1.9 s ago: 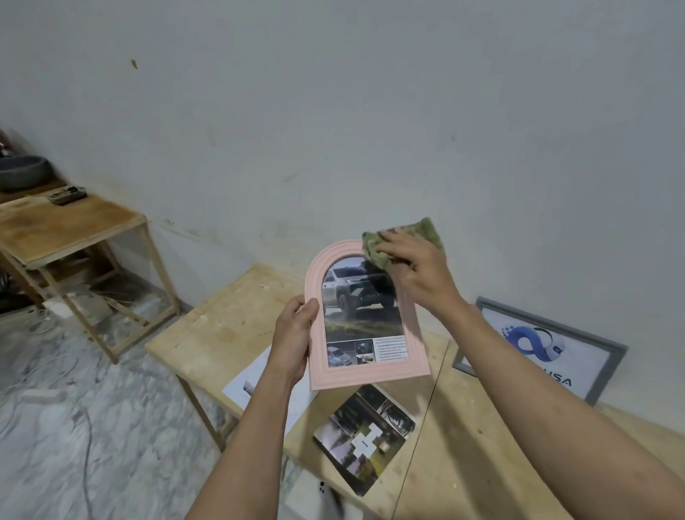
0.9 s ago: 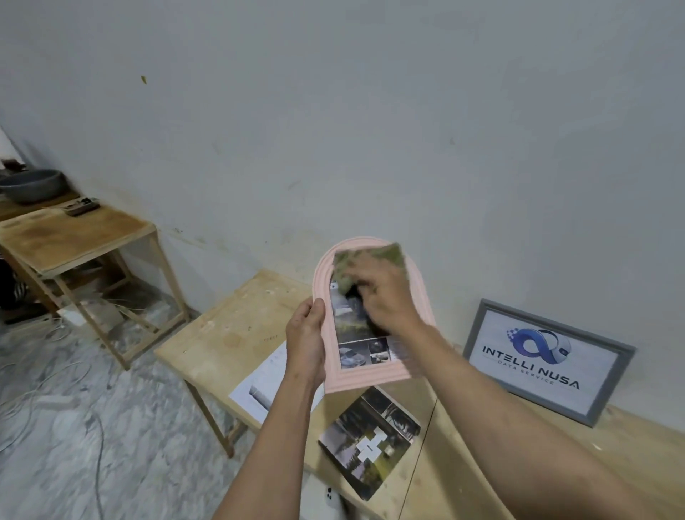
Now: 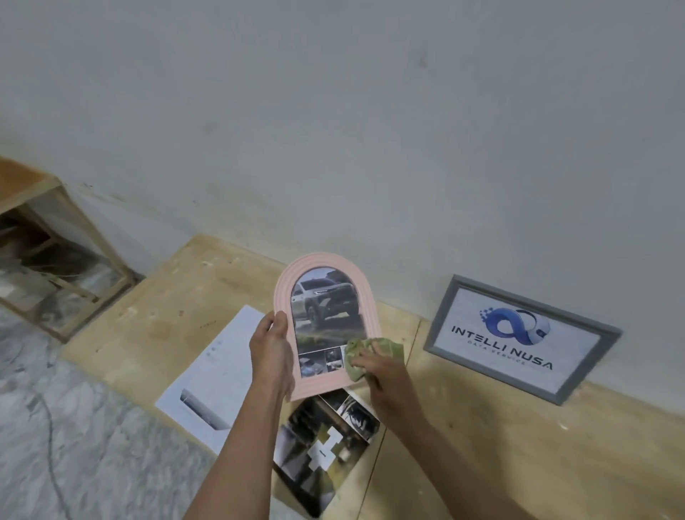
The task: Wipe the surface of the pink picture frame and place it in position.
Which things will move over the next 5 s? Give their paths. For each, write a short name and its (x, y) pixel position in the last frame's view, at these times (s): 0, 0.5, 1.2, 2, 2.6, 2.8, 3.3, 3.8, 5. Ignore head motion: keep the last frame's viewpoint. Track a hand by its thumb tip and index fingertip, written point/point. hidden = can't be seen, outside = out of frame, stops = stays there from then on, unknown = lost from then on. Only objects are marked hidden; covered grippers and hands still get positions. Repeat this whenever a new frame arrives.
pink arched picture frame: (327, 325) (326, 320) (316, 328) (327, 325) (386, 350) (446, 360) outside outside outside
green cloth: (372, 354) (325, 341) (368, 310) hidden hidden hidden (381, 319) stops
left hand: (281, 315)/(275, 311) (288, 307)/(284, 311) (277, 320)/(278, 322) (278, 319)/(287, 317) (323, 335)/(330, 336) (378, 339)/(384, 340) (641, 397)/(642, 390) (662, 395)/(658, 387) outside
right hand: (366, 368)/(349, 359) (335, 338)/(320, 325) (370, 319)/(363, 305) (366, 312)/(362, 310) (441, 344)/(443, 351) (508, 362)/(514, 374) outside outside outside

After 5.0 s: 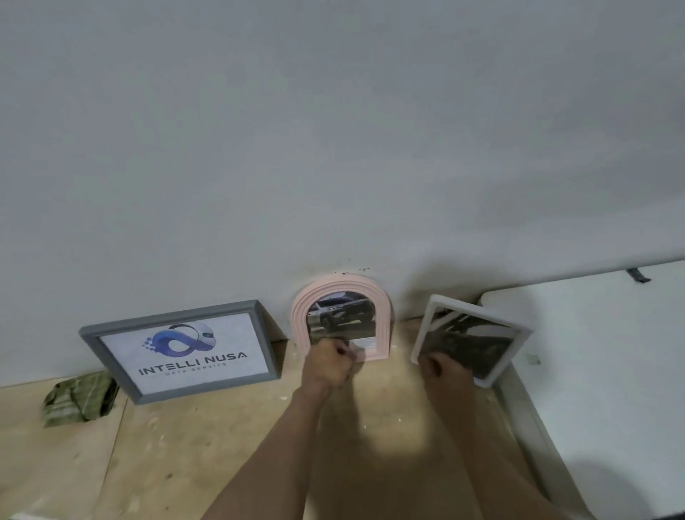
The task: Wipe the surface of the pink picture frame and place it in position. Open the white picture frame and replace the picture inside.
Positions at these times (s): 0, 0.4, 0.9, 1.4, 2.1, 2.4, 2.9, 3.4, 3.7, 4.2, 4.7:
white picture frame: (471, 341) (463, 341) (383, 359) (206, 495) outside outside stops
brown frame backing board: hidden hidden hidden (192, 508) outside outside outside outside outside outside outside
left hand: (351, 353)/(355, 362) (424, 323)/(430, 312) (346, 336)/(364, 349) outside/(133, 501) outside outside outside outside outside outside outside
right hand: (421, 357)/(421, 367) (514, 354)/(533, 338) (415, 414)/(418, 417) outside/(280, 507) outside outside outside outside outside outside outside

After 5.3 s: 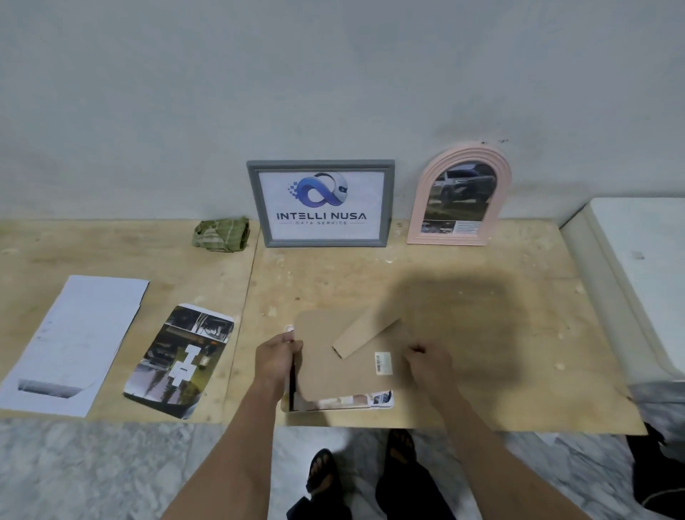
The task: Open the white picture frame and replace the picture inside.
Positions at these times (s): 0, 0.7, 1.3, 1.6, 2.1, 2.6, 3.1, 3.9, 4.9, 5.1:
brown frame backing board: (351, 352) (489, 369) stops
picture with white and orange patterned back: (342, 401) (342, 401) (343, 364) (337, 364) (338, 367) (344, 367) (350, 366) (197, 329) (65, 344) (72, 345)
left hand: (299, 348)/(304, 339) (436, 360)/(441, 359) (299, 358)/(305, 360) (291, 363)/(294, 369) (303, 363)/(304, 361) (306, 376)/(303, 375) (297, 388)/(297, 381) (153, 377)/(154, 375) (45, 398)/(46, 395) (65, 400)/(73, 398)
right hand: (408, 354)/(402, 357) (552, 380)/(547, 373) (388, 362)/(392, 367) (371, 367)/(376, 363) (370, 363)/(380, 373) (376, 356)/(387, 356) (389, 355)/(390, 358) (240, 302)/(243, 299) (97, 294)/(103, 285) (152, 294)/(153, 295)

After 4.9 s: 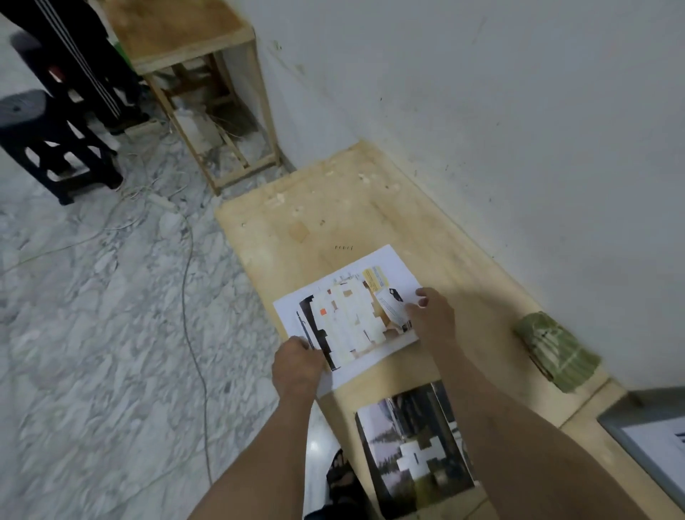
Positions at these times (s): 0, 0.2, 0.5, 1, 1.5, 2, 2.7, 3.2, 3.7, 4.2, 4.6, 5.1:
dark picture with white cross patch on back: (415, 450) (415, 450) (424, 451) (448, 491) outside outside outside outside outside outside outside outside
left hand: (313, 356)/(315, 355) (330, 390)/(339, 402) (353, 455)/(348, 458) (374, 518)/outside outside outside outside outside outside outside outside outside
right hand: (410, 305)/(416, 294) (456, 360)/(453, 357) (487, 444)/(495, 445) (522, 519)/outside outside outside outside outside outside outside outside outside

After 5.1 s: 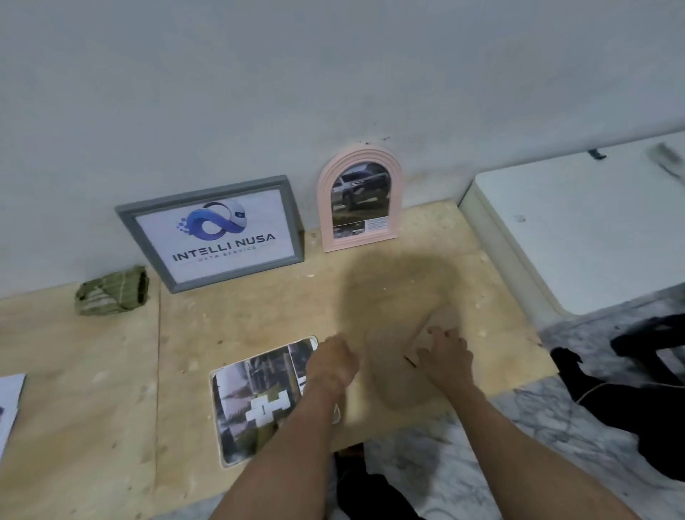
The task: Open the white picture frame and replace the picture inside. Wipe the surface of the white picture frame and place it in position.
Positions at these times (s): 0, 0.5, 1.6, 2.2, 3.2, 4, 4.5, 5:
white picture frame: (270, 401) (270, 401) (270, 401) (274, 396) (257, 377) (238, 394) (186, 322) (52, 364)
brown frame backing board: (417, 359) (415, 364) (276, 399) (278, 392) (262, 373) (243, 389) hidden hidden
dark picture with white cross patch on back: (269, 401) (269, 401) hidden hidden hidden hidden (186, 316) (56, 363)
left hand: (350, 352)/(348, 356) (352, 361)/(353, 364) (219, 429)/(218, 420) (217, 427)/(223, 425) (193, 376)/(205, 380) (172, 376)/(180, 376) (151, 338)/(162, 333) (14, 412)/(34, 400)
right hand: (423, 349)/(430, 331) (468, 375)/(461, 367) (332, 391)/(325, 393) (321, 379)/(319, 383) (303, 331)/(297, 334) (270, 337)/(272, 340) (165, 392)/(158, 374) (111, 320)/(109, 339)

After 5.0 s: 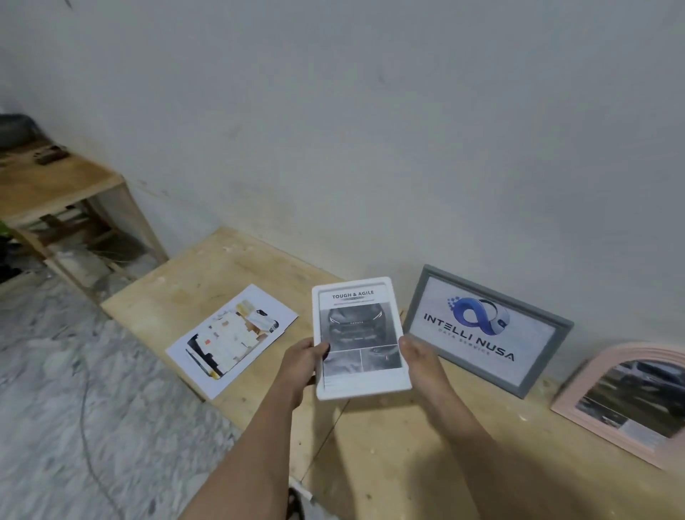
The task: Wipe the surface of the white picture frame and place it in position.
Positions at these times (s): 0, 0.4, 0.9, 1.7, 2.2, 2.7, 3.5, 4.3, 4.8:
green cloth: (360, 299) (352, 292) (358, 283) (346, 274) (312, 369) (318, 286) (336, 269) (375, 260) (348, 285)
white picture frame: (360, 338) (300, 308) (291, 300) (330, 314) (331, 305) (343, 319) (322, 295) (365, 283) (352, 264)
dark picture with white cross patch on back: (360, 338) (300, 309) (291, 301) (329, 315) (330, 303) (337, 324) (322, 295) (351, 280) (351, 257)
left hand: (325, 346)/(333, 347) (274, 304)/(281, 310) (268, 296)/(274, 302) (297, 305)/(299, 317) (285, 298)/(292, 317) (299, 300)/(309, 309) (287, 292)/(293, 280) (337, 279)/(346, 265) (309, 258)/(326, 260)
right hand: (403, 338)/(388, 347) (350, 307)/(362, 296) (360, 293)/(361, 287) (362, 291)/(349, 267) (337, 370)/(312, 365) (339, 302)/(307, 283) (362, 279)/(333, 270) (352, 268)/(377, 239) (312, 302)/(302, 299)

